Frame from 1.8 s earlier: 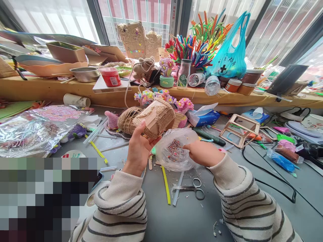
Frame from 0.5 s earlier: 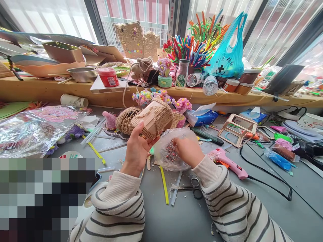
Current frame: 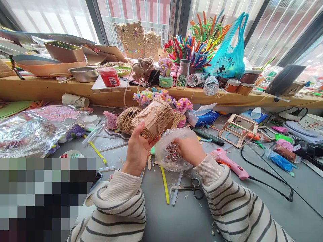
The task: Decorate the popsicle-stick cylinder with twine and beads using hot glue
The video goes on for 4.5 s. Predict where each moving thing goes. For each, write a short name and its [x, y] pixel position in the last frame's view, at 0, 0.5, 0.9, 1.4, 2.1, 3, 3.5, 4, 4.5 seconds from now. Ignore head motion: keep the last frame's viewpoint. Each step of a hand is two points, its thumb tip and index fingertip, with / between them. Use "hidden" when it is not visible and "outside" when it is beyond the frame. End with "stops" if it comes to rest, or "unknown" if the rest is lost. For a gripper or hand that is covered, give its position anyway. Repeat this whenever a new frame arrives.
twine-wrapped popsicle-stick cylinder: [155, 119] [155, 119] [154, 119] [155, 120] [163, 121] stops
left hand: [145, 122]/[151, 117] [145, 122]/[152, 117] [145, 122]/[151, 117] [145, 122]/[152, 117] [149, 122]/[160, 117] [147, 122]/[158, 115] stops

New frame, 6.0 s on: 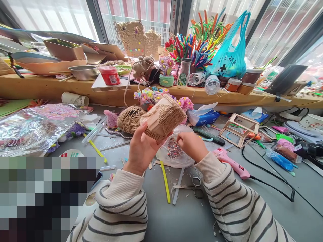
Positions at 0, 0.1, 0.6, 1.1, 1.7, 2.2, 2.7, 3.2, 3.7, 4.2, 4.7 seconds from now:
right hand: [176, 142]/[178, 142] [180, 140]/[178, 142] [175, 145]/[175, 144] [175, 147]/[177, 144] [175, 146]/[177, 143] [175, 146]/[170, 147] [172, 146]/[174, 144] [175, 148]/[177, 148] [175, 148]/[176, 145] [185, 147]/[177, 147] [196, 164]/[176, 159]

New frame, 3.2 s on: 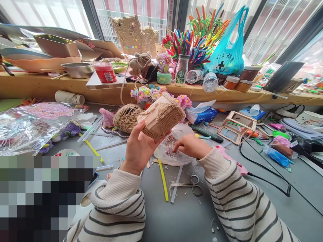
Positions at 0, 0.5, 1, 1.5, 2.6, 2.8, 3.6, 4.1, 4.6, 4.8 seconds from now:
right hand: [173, 146]/[176, 146] [173, 146]/[174, 143] [183, 145]/[175, 146] [194, 162]/[175, 158] unknown

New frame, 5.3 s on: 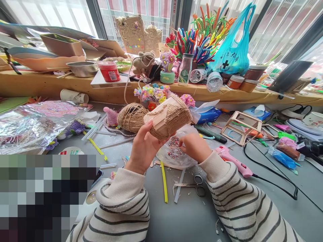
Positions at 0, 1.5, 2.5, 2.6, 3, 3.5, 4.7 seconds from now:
right hand: [178, 148]/[181, 144] [177, 147]/[180, 145] [179, 148]/[177, 151] [180, 149]/[177, 152] [179, 148]/[179, 149] [179, 150]/[177, 151] [180, 150]/[177, 153]

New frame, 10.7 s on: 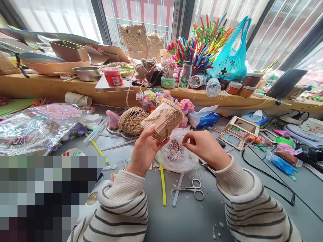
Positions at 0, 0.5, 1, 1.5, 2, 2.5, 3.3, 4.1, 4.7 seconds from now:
twine-wrapped popsicle-stick cylinder: [163, 121] [169, 123] [175, 126] [175, 127] [175, 128] [174, 125] [167, 121] [164, 118] [161, 120]
tiny bead: [183, 143] [196, 134] [188, 129] [186, 127] [185, 128] [187, 130] [182, 204] hidden hidden
left hand: [156, 126]/[162, 118] [169, 132]/[159, 118] [172, 132]/[167, 120] [173, 133]/[168, 121] [173, 133]/[167, 121] [171, 132]/[165, 120] [162, 127]/[159, 118] [147, 122]/[163, 119] [150, 123]/[162, 116]
right hand: [186, 144]/[183, 146] [200, 135]/[198, 138] [192, 130]/[191, 131] [191, 129]/[188, 129] [190, 130]/[188, 130] [192, 132]/[190, 133] [187, 203]/[184, 206] [224, 163]/[229, 162] [226, 162]/[229, 158]

